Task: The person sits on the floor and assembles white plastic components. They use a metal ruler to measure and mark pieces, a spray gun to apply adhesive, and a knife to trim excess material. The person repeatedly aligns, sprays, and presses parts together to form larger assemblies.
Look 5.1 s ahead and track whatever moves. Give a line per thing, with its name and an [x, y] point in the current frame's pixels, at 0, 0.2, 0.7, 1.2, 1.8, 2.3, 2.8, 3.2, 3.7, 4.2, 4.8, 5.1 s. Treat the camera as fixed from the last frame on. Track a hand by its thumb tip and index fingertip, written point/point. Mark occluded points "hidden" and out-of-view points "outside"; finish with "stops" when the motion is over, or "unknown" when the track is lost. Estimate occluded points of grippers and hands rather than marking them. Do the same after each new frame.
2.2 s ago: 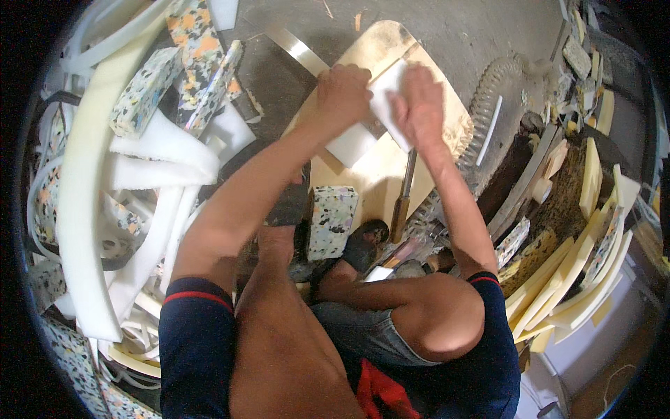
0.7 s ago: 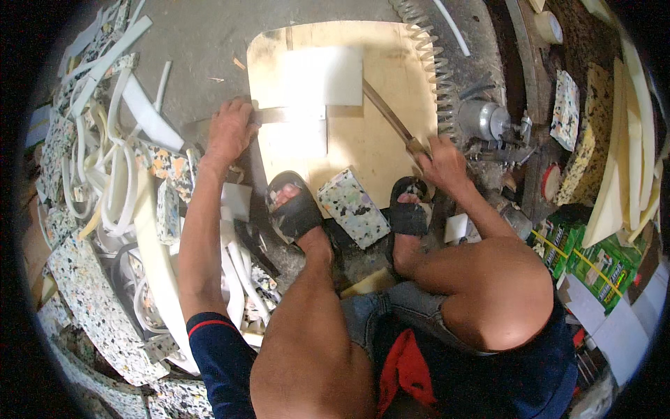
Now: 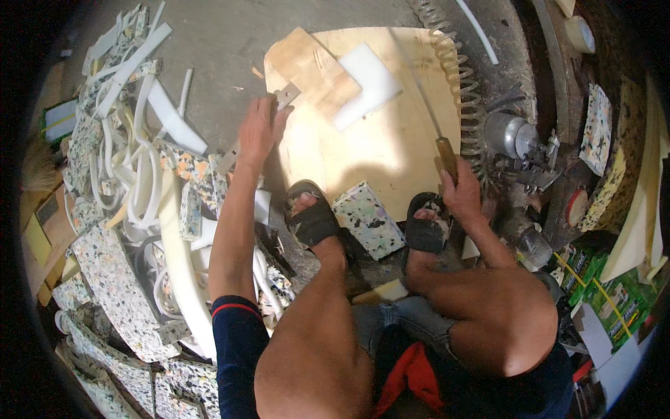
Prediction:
foam-faced wooden plate on metal bar: [291, 92] [292, 92] [292, 92] [291, 90] [259, 101] [287, 105] [281, 95] stops
long knife with wooden handle: [431, 117] [402, 123] [390, 115] [374, 98] [427, 144] [369, 102] [353, 99] [344, 94] [340, 91] [334, 83] [331, 82] [364, 122]
smaller white foam offcut: hidden hidden hidden [352, 108] [333, 93] [316, 56] [316, 46] stops
left hand: [287, 111]/[273, 99] [288, 106]/[277, 94] [287, 106]/[276, 95] [286, 108]/[276, 95] [260, 126]/[248, 124] [299, 119]/[301, 122] [292, 108]/[288, 117] [296, 111]/[292, 125] [301, 108]/[294, 124] [302, 108]/[297, 123] [299, 107]/[293, 122] [292, 108]/[291, 120]
right hand: [443, 174]/[452, 157] [430, 171]/[435, 151] [424, 166]/[427, 147] [409, 152]/[412, 133] [452, 197]/[455, 179] [390, 161]/[396, 135] [378, 151]/[382, 127] [371, 146]/[374, 123] [367, 141]/[371, 118] [362, 130]/[366, 106] [360, 131]/[363, 109] [394, 180]/[397, 159]

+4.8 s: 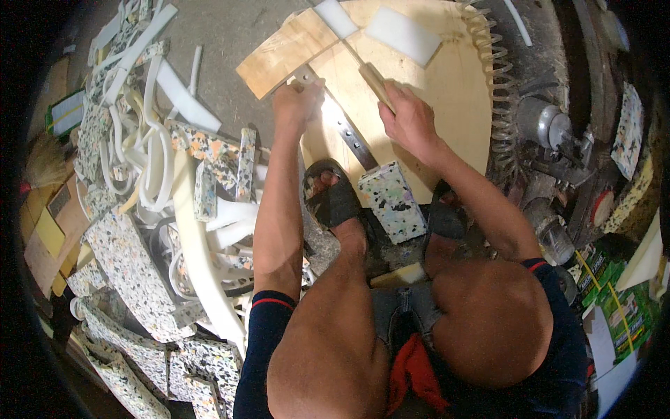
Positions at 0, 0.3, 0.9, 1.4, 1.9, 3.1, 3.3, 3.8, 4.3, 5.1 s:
foam-faced wooden plate on metal bar: [300, 71] [301, 71] [238, 86] [216, 126] [277, 167] [103, 54] outside outside outside outside
long knife with wooden handle: [354, 54] [390, 99] [435, 164] stops
metal spray gun with canister: [551, 131] [551, 131] [551, 131] [551, 131] [551, 131] [557, 126] [561, 135] hidden hidden outside
larger white foam offcut: [403, 35] [403, 35] [398, 29] [423, 43] [180, 160] hidden hidden hidden hidden hidden
smaller white foam offcut: [336, 18] [337, 18] [334, 20] [365, 26] [155, 199] hidden hidden hidden hidden hidden
left hand: [319, 81]/[313, 97] [311, 81]/[311, 94] [238, 113]/[258, 102] [240, 162]/[249, 144] [300, 188]/[302, 188] [179, 98]/[208, 88] [222, 16]/[246, 12] [281, 3]/[286, 15] [272, 19]/[279, 30] [291, 24]/[285, 27]
right hand: [385, 107]/[389, 84] [420, 161]/[424, 139] [399, 73]/[403, 51] [370, 42]/[377, 26] [224, 179]/[209, 151] [546, 128]/[549, 128] [569, 135]/[564, 134] [653, 126]/[622, 84] unknown

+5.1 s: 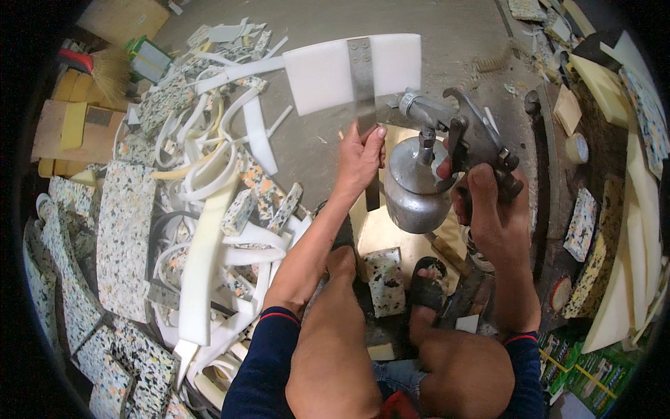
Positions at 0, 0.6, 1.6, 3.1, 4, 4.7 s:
foam-faced wooden plate on metal bar: [362, 89] [372, 90] [352, 96] [301, 108] [293, 173] [307, 154]
metal spray gun with canister: [438, 162] [392, 193] [474, 175] [522, 220] [517, 230] [517, 230]
speckled rectangular foam block: [385, 282] [385, 282] [385, 282] [385, 282] [383, 279] [409, 203]
left hand: [384, 127]/[376, 128] [385, 140]/[376, 131] [377, 136]/[370, 140] [320, 147]/[320, 138] [287, 152]/[276, 132] [301, 169]/[302, 152]
right hand: [469, 164]/[447, 155] [421, 188]/[401, 188] [491, 161]/[472, 165] [539, 224]/[535, 219] [374, 297]/[375, 256] [413, 243]/[423, 201]

